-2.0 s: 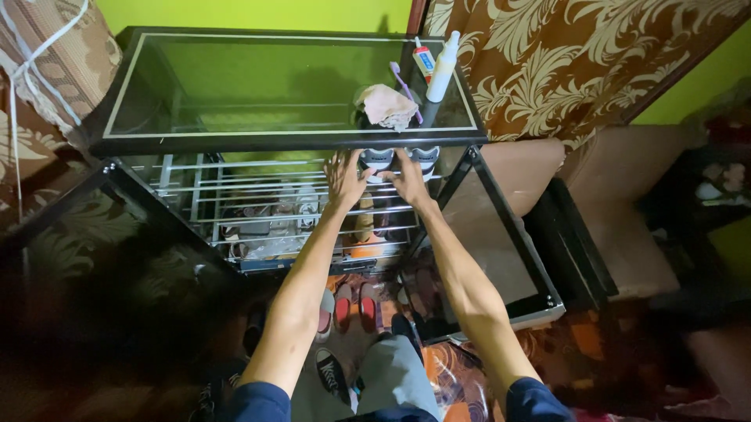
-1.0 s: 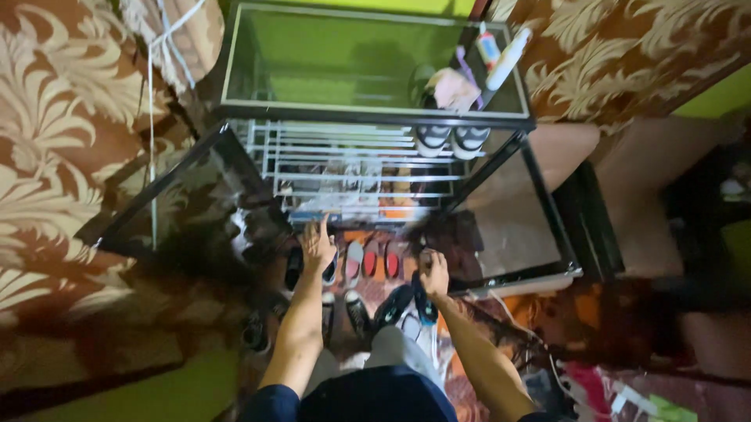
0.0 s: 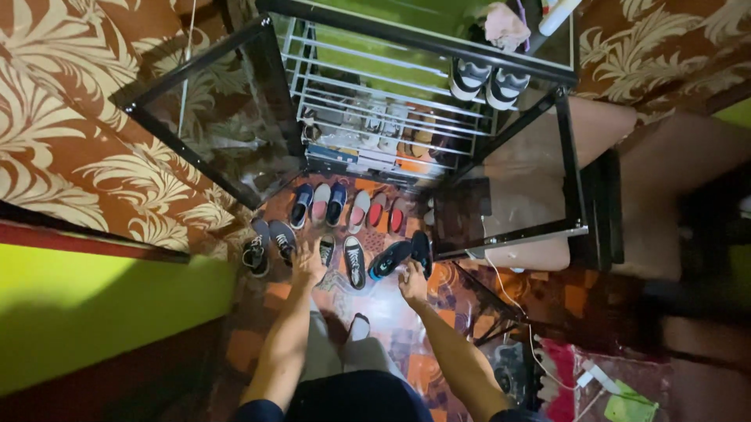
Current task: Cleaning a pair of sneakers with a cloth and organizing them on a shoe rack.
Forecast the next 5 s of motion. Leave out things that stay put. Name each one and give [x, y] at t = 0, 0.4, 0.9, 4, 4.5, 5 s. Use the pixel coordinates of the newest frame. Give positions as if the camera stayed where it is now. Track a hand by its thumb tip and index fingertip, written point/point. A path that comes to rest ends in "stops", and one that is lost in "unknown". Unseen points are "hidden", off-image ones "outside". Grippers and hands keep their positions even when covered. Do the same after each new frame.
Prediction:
navy blue slip-on shoe: [302, 205] [302, 205] [302, 205] [304, 231] [312, 200] [310, 143]
left hand: [324, 262]/[320, 236] [313, 267]/[317, 244] [319, 265]/[316, 246] [302, 262]/[301, 254] [310, 236]/[308, 227] [307, 181]/[305, 170]
right hand: [399, 274]/[403, 264] [389, 286]/[390, 274] [383, 278]/[390, 267] [313, 260]/[314, 247] [319, 230]/[322, 221] [316, 157]/[318, 163]

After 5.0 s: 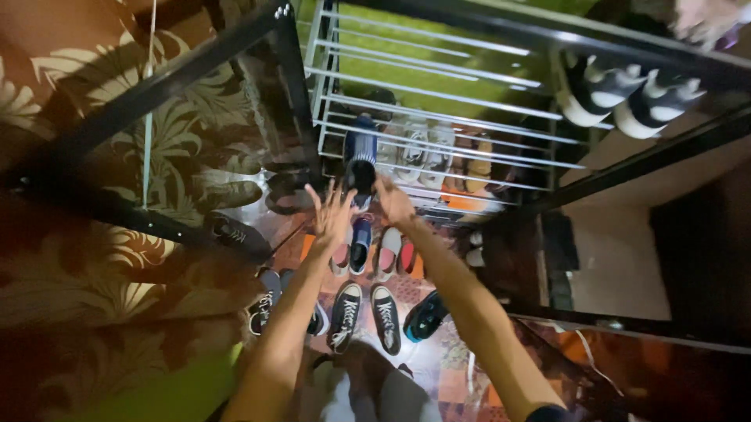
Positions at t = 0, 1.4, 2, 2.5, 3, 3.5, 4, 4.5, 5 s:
navy blue slip-on shoe: [361, 158] [350, 82] [363, 97] stops
left hand: [356, 207]/[354, 192] [348, 146]/[343, 122] [351, 179]/[351, 156] [354, 231]/[357, 214] [351, 265]/[354, 251] [353, 277]/[356, 267] [357, 282]/[356, 267] [361, 281]/[359, 267] [365, 272]/[363, 263]
right hand: [372, 176]/[372, 184] [357, 117]/[360, 87] [372, 151]/[372, 137] [396, 245]/[392, 218] [369, 289]/[366, 270] [371, 292]/[369, 272] [368, 291]/[370, 274] [368, 284]/[373, 272] [372, 277]/[378, 254]

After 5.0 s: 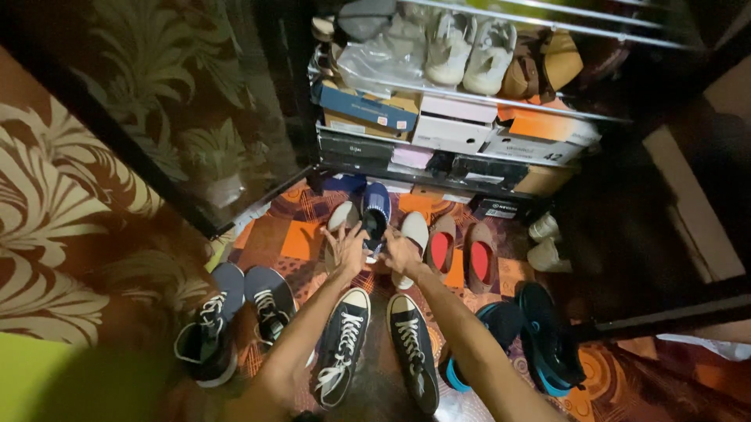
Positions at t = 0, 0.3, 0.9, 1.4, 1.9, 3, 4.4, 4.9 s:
navy blue slip-on shoe: [374, 218] [381, 211] [394, 204] [405, 142] [411, 14] outside outside outside
left hand: [370, 248]/[366, 236] [376, 240]/[373, 225] [392, 261]/[386, 233] [411, 208]/[399, 190] [412, 77]/[402, 47] [346, 18]/outside [299, 261]/[246, 191] [344, 236]/[341, 146]
right hand: [380, 253]/[384, 224] [386, 246]/[390, 221] [402, 256]/[411, 233] [431, 193]/[438, 175] [426, 71]/[431, 22] [409, 4]/outside unknown

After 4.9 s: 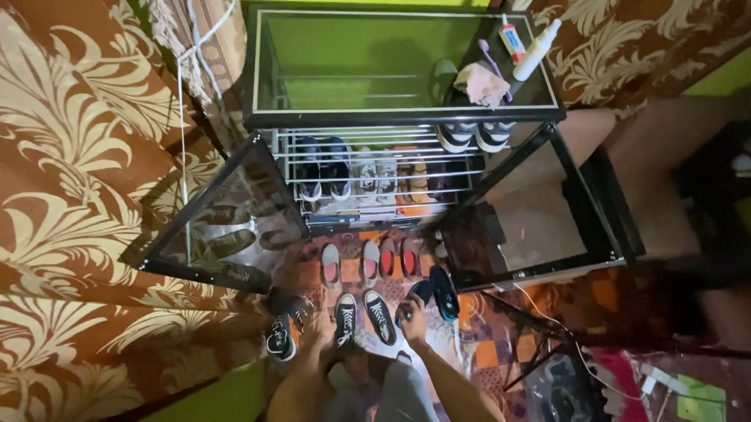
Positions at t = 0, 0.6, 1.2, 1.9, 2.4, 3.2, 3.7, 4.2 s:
left hand: [331, 317]/[324, 285] [327, 320]/[315, 298] [325, 323]/[318, 300] [325, 307]/[322, 289] [322, 266]/[309, 256] [339, 267]/[336, 253] [333, 287]/[333, 275] [330, 288]/[330, 280]
right hand: [398, 311]/[401, 305] [440, 332]/[439, 321] [419, 327]/[418, 319] [388, 309]/[387, 301] [373, 277]/[367, 268] [361, 279]/[352, 264] [352, 282]/[346, 269] [348, 286]/[345, 270]

